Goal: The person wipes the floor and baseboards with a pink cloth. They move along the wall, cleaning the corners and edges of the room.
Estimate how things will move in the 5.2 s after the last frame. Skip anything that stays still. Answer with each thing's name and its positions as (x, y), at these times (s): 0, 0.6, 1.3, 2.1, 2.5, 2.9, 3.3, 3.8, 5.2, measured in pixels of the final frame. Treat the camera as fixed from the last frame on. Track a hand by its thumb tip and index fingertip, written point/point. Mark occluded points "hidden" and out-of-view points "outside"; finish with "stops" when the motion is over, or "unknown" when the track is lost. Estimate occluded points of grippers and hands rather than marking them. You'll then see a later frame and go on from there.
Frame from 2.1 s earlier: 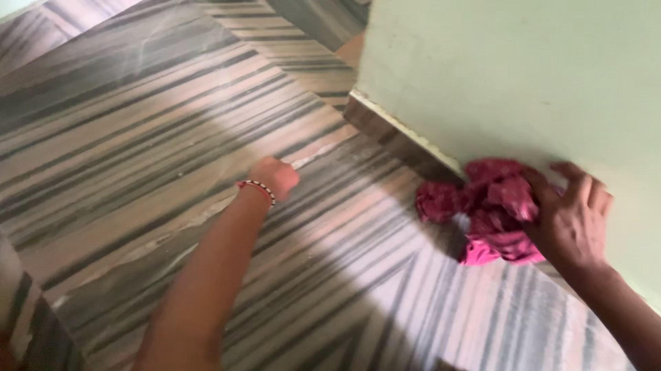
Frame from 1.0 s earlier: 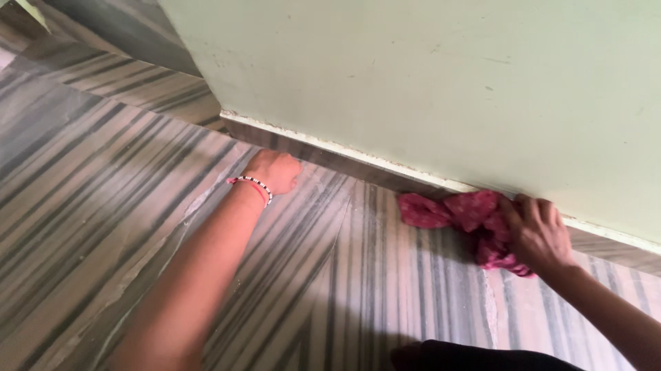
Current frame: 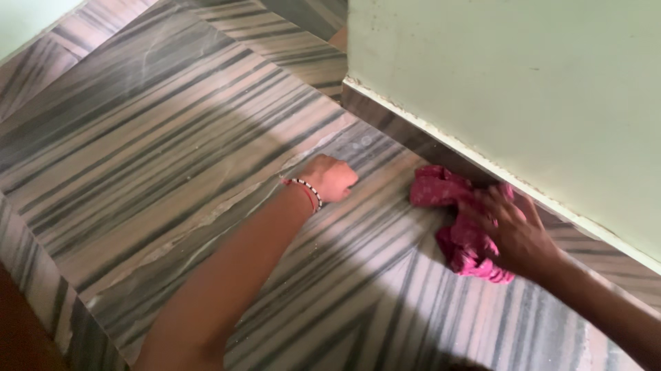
pink cloth: (465, 218) (416, 191) (383, 215) (354, 197) (333, 308) (298, 187) (268, 286) (241, 281) (202, 236)
left hand: (345, 192)/(340, 187) (347, 229)/(342, 225) (301, 203)/(299, 201) (295, 198)/(290, 198) (282, 205)/(276, 201) (265, 225)/(258, 222) (174, 302)/(174, 300) (184, 336)/(172, 331) outside
right hand: (478, 243)/(462, 197) (405, 216)/(410, 179) (400, 256)/(387, 234) (347, 228)/(334, 221) (361, 355)/(339, 342) (297, 225)/(282, 208) (279, 339)/(254, 333) (255, 317)/(219, 303) (179, 240)/(167, 229)

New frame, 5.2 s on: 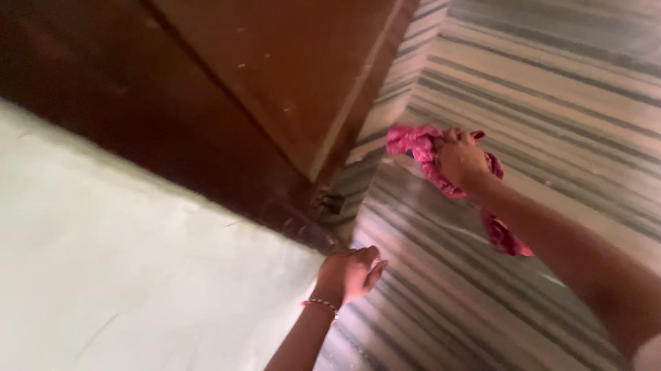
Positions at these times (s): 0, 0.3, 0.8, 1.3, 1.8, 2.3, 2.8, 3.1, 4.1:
pink cloth: (454, 170) (455, 231) (486, 204) (507, 285) outside (607, 344) outside outside outside
left hand: (383, 264)/(373, 263) (356, 274)/(348, 271) (352, 266)/(342, 264) (349, 268)/(343, 261) (359, 279)/(352, 272) (535, 276)/(526, 267) outside outside outside
right hand: (437, 159)/(436, 143) (421, 260)/(410, 220) (454, 222)/(447, 207) (486, 293)/(485, 275) (631, 217)/(621, 193) outside/(560, 329) outside outside outside

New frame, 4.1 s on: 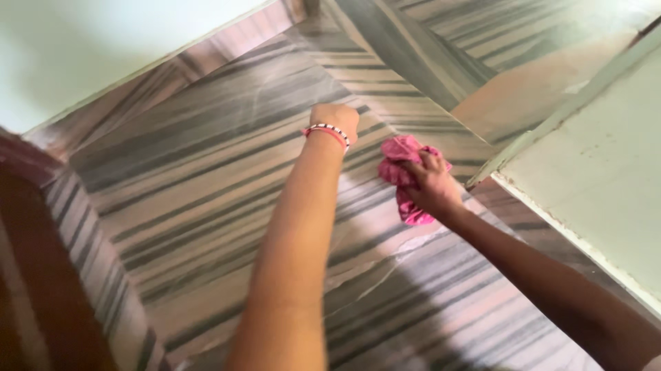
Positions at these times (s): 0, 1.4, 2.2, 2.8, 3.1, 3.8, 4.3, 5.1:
pink cloth: (412, 176) (382, 170) (299, 190) (177, 348) (183, 263) (164, 266) (125, 142) (179, 149)
left hand: (348, 131)/(344, 130) (244, 191)/(237, 189) (189, 245)/(184, 242) (184, 196)/(184, 188) (157, 211)/(155, 209) (121, 236)/(100, 244) (131, 255)/(109, 260) (175, 162)/(156, 129)
right hand: (406, 189)/(401, 164) (378, 176)/(371, 163) (300, 198)/(291, 185) (194, 353)/(166, 353) (174, 265)/(155, 241) (172, 309)/(148, 306) (117, 151)/(104, 141) (181, 146)/(179, 117)

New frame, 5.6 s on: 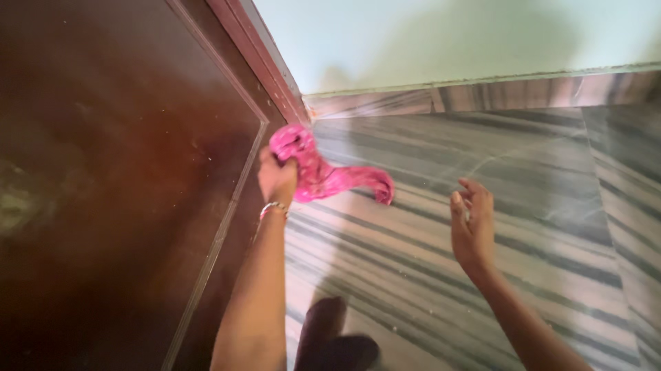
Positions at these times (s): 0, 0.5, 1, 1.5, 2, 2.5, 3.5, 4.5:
pink cloth: (315, 170) (303, 199) (345, 200) (348, 198) (352, 217) (318, 202) (366, 161) (348, 164)
left hand: (291, 159)/(274, 149) (302, 202)/(269, 178) (337, 183)/(324, 182) (335, 172)/(342, 172) (291, 216)/(289, 215) (308, 249)/(295, 238) (308, 253)/(303, 244) (301, 259)/(297, 251)
right hand: (456, 196)/(462, 179) (466, 226)/(466, 210) (402, 270)/(385, 249) (372, 214)/(368, 165) (362, 222)/(373, 190) (307, 228)/(299, 198) (352, 149)/(353, 139) (314, 153)/(312, 122)

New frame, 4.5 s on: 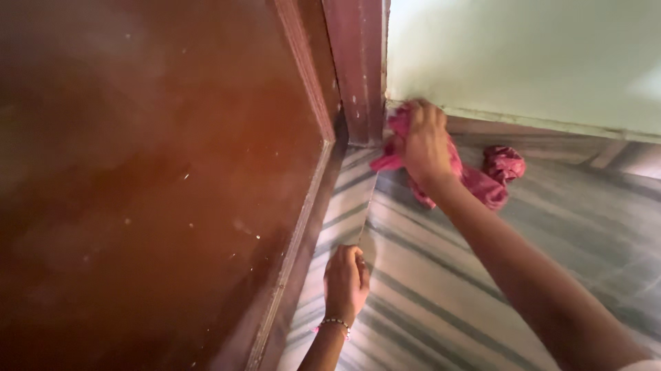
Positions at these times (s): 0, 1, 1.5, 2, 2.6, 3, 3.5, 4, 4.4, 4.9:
pink cloth: (439, 165) (412, 154) (389, 123) (369, 58) (407, 155) (406, 95) (449, 141) (549, 163) (446, 183) (475, 172)
left hand: (360, 262)/(358, 252) (356, 266)/(352, 252) (361, 270)/(357, 256) (355, 269)/(353, 257) (364, 269)/(358, 254) (368, 270)/(365, 258) (369, 263)/(369, 249) (372, 263)/(370, 251) (373, 256)/(366, 245) (428, 227)/(420, 211)
right hand: (400, 143)/(409, 105) (402, 117)/(419, 95) (358, 101)/(394, 61) (362, 22)/outside (384, 133)/(388, 122) (405, 95)/(436, 49) (434, 122)/(429, 92) (556, 135)/(574, 94) (424, 195)/(424, 139) (468, 192)/(456, 149)

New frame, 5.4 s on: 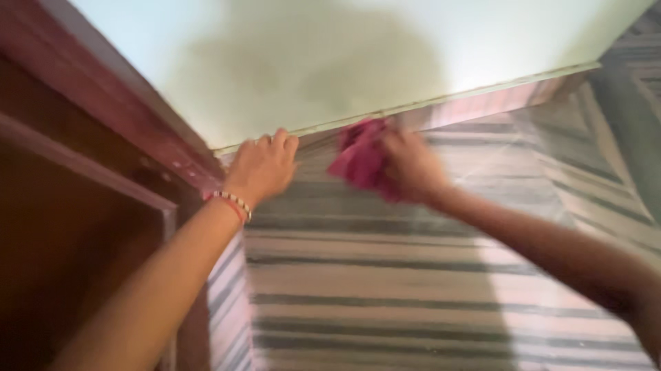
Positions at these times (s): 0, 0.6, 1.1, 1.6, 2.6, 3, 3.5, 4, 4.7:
pink cloth: (372, 157) (403, 188) (307, 199) (420, 149) (471, 204) (542, 165) outside (561, 227) (612, 344)
left hand: (290, 155)/(285, 144) (300, 144)/(302, 114) (294, 128)/(296, 128) (289, 126)/(291, 129) (313, 129)/(310, 132) (375, 141)/(358, 126) (448, 160)/(437, 127) (398, 174)/(390, 152) (488, 242)/(489, 220)
right hand: (384, 171)/(383, 137) (399, 197)/(392, 179) (282, 221)/(277, 193) (420, 168)/(415, 145) (469, 230)/(466, 202) (558, 193)/(565, 169) outside (542, 245)/(536, 226) (605, 358)/(596, 348)

